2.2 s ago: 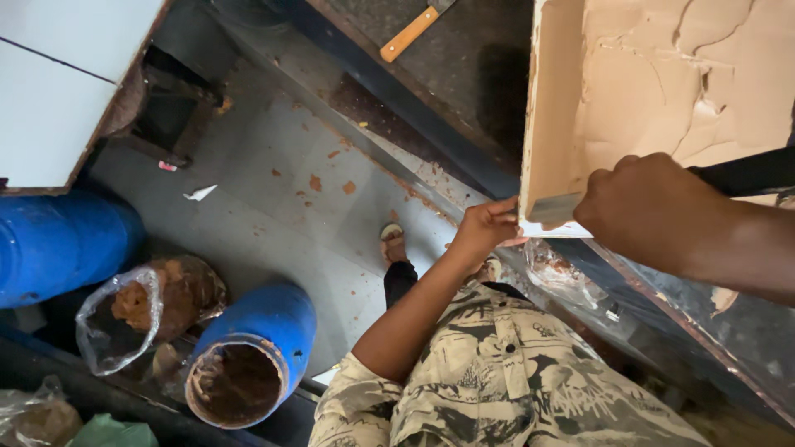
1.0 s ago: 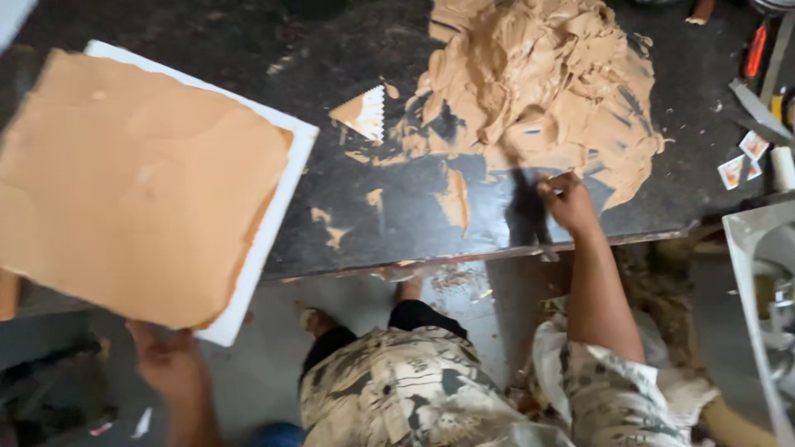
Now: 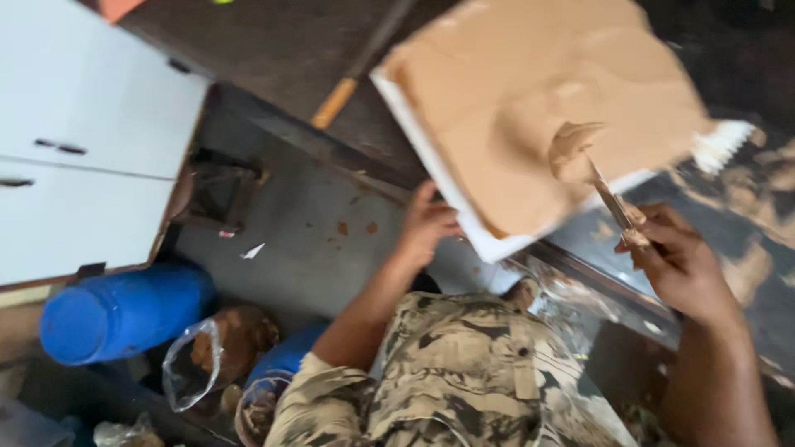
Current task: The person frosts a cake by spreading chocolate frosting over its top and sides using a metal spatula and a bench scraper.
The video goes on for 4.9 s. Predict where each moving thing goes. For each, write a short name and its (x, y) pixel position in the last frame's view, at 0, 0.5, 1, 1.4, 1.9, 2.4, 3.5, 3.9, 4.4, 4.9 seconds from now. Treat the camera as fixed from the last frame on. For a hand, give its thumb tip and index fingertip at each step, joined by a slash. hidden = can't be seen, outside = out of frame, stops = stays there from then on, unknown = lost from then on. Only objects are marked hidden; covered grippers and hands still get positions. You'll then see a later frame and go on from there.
square frosted cake on white board: (537, 118) (542, 112) (533, 123) (535, 109) (542, 95) (519, 117) (436, 94) (519, 119) (538, 114) (540, 94)
black-handled metal spatula: (621, 217) (548, 72) (452, 67) (486, 96) (513, 119) (785, 109) (728, 311) (614, 262) (619, 190) (504, 134)
left hand: (454, 213)/(446, 186) (461, 215)/(464, 186) (467, 216)/(468, 178) (477, 218)/(465, 179) (477, 228)/(474, 189) (449, 240)/(438, 203) (390, 206)/(385, 179) (442, 219)/(437, 193) (470, 236)/(464, 199) (474, 233)/(477, 198)
right hand: (632, 239)/(617, 233) (537, 97)/(535, 90) (442, 102)/(452, 99) (463, 131)/(464, 128) (478, 164)/(479, 159) (784, 155)/(780, 141) (737, 308)/(727, 306) (623, 290)/(612, 282) (609, 221)/(607, 211) (486, 197)/(483, 183)

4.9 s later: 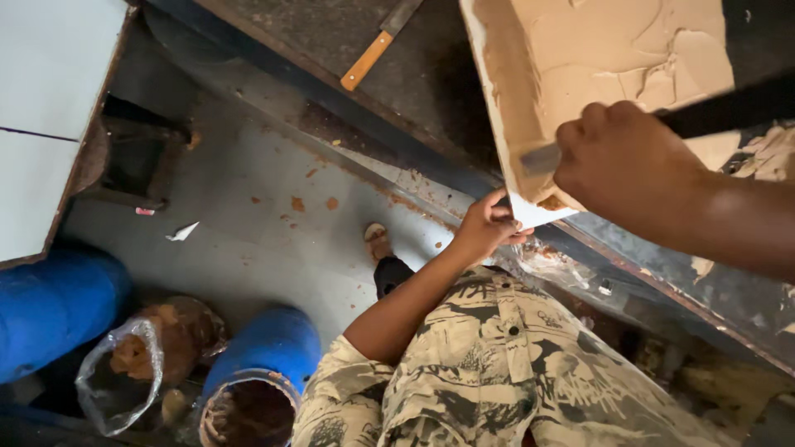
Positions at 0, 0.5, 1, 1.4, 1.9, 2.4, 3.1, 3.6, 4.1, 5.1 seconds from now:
square frosted cake on white board: (602, 81) (605, 80) (611, 82) (598, 87) (601, 94) (603, 101) (602, 93) (600, 86) (613, 103) (516, 65)
black-handled metal spatula: (652, 129) (631, 139) outside outside outside (619, 10) (634, 121) (624, 129) (705, 213) (789, 299)
left hand: (517, 223)/(515, 186) (504, 218)/(504, 180) (508, 225)/(502, 180) (516, 232)/(520, 198) (518, 237)/(519, 201) (513, 229)/(516, 194) (496, 221)/(496, 187) (494, 216)/(495, 184) (470, 198)/(464, 172) (437, 182)/(445, 180)
right hand: (619, 196)/(612, 180) (619, 182)/(609, 165) outside outside outside (579, 69)/(587, 65) (579, 193)/(578, 171) (560, 193)/(554, 187) (752, 60)/(762, 43) (786, 285)/(790, 279)

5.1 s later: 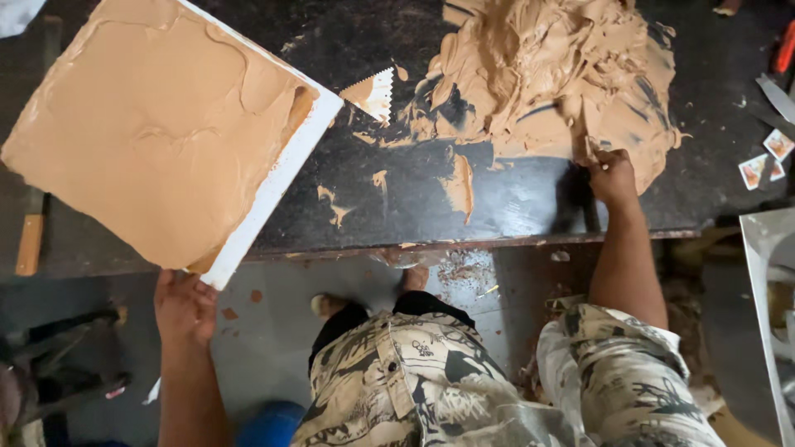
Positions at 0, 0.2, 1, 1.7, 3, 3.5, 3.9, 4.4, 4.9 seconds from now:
square frosted cake on white board: (168, 134) (162, 140) (198, 133) (249, 124) (252, 117) (231, 117) (254, 137) (208, 136) (148, 156)
black-handled metal spatula: (596, 159) (571, 162) (406, 195) (169, 168) (88, 150) (161, 181) (165, 87) (578, 147) (477, 194)
left hand: (166, 269)/(179, 261) (195, 282)/(185, 269) (198, 254)/(183, 234) (272, 246)/(277, 239) (271, 249)/(274, 224) (251, 258)/(250, 222) (267, 266)/(250, 228) (213, 285)/(207, 268) (150, 293)/(159, 294)
right hand: (582, 149)/(587, 138) (568, 157)/(566, 155) (418, 207)/(410, 207) (190, 193)/(174, 184) (115, 211)/(124, 208) (168, 233)/(173, 226) (191, 117)/(178, 105) (566, 149)/(573, 143) (479, 188)/(475, 194)

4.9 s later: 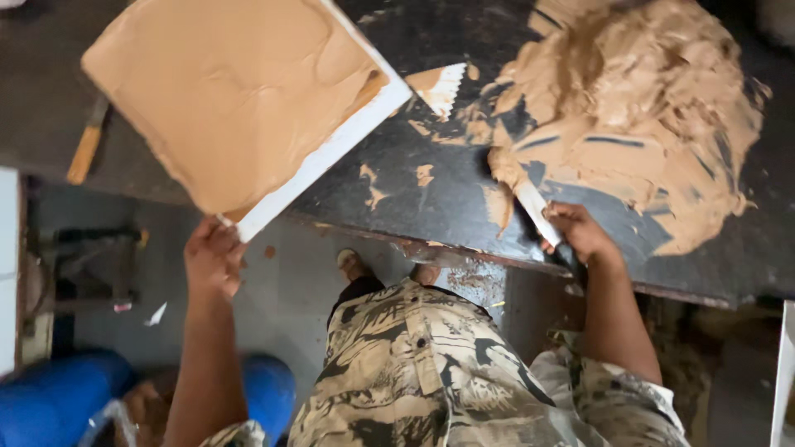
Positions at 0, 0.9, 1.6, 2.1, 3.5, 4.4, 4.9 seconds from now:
square frosted cake on white board: (242, 93) (295, 77) (308, 70) (315, 82) (306, 75) stops
black-handled metal spatula: (540, 217) (341, 149) (224, 156) (144, 17) (233, 150) (159, 7) outside
left hand: (209, 224)/(217, 227) (308, 227)/(284, 189) (307, 221)/(298, 183) (306, 225)/(302, 188) (286, 226)/(293, 189) (291, 231)/(289, 188) (294, 234)/(299, 192)
right hand: (545, 213)/(538, 217) (351, 175)/(350, 164) (234, 199)/(229, 186) (149, 29)/(153, 24) (233, 199)/(232, 188) (173, 14)/(178, 10) outside

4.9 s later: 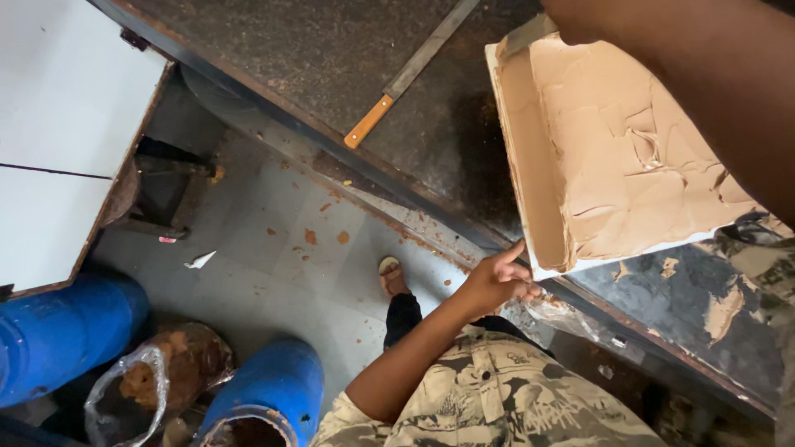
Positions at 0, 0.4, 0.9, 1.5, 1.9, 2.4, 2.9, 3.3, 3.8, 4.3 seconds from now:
square frosted cake on white board: (621, 147) (630, 148) (637, 174) (569, 153) (534, 130) (531, 152) (599, 165) (594, 171) (608, 167) (604, 168)
black-handled metal spatula: (540, 27) (654, 147) (739, 270) (791, 347) (768, 320) (716, 316) (595, 202) (704, 137) (587, 113) (637, 168)
left hand: (526, 287)/(523, 241) (526, 277)/(523, 235) (499, 265)/(492, 228) (522, 268)/(517, 257) (451, 240)/(466, 242) (462, 239)/(459, 228) (513, 251)/(510, 248) (523, 258)/(523, 249) (530, 255)/(529, 251) (528, 279)/(530, 251)
right hand: (597, 41)/(591, 34) (604, 179)/(604, 173) (698, 172)/(705, 161) (777, 352)/(794, 347) (768, 319)/(770, 316) (729, 330)/(715, 327) (601, 225)/(591, 203) (692, 167)/(697, 163) (564, 147)/(571, 146) (619, 216)/(607, 202)

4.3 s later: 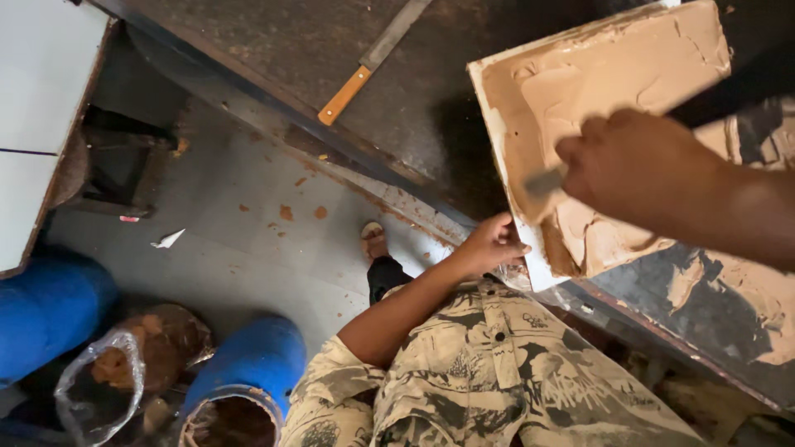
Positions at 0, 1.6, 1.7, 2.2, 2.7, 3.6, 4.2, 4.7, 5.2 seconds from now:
square frosted cake on white board: (606, 139) (625, 141) (628, 146) (626, 145) (629, 148) (629, 148) (659, 157) (693, 174) (693, 174)
black-handled metal spatula: (652, 130) hidden hidden (665, 155) (685, 215) (646, 63) (788, 150) outside (595, 290)
left hand: (528, 253)/(529, 225) (521, 252)/(526, 232) (521, 252)/(524, 233) (513, 250)/(518, 231) (506, 241)/(509, 225) (505, 239)/(507, 237) (547, 247)/(561, 247) (752, 341)/(718, 308) (605, 319)/(605, 284)

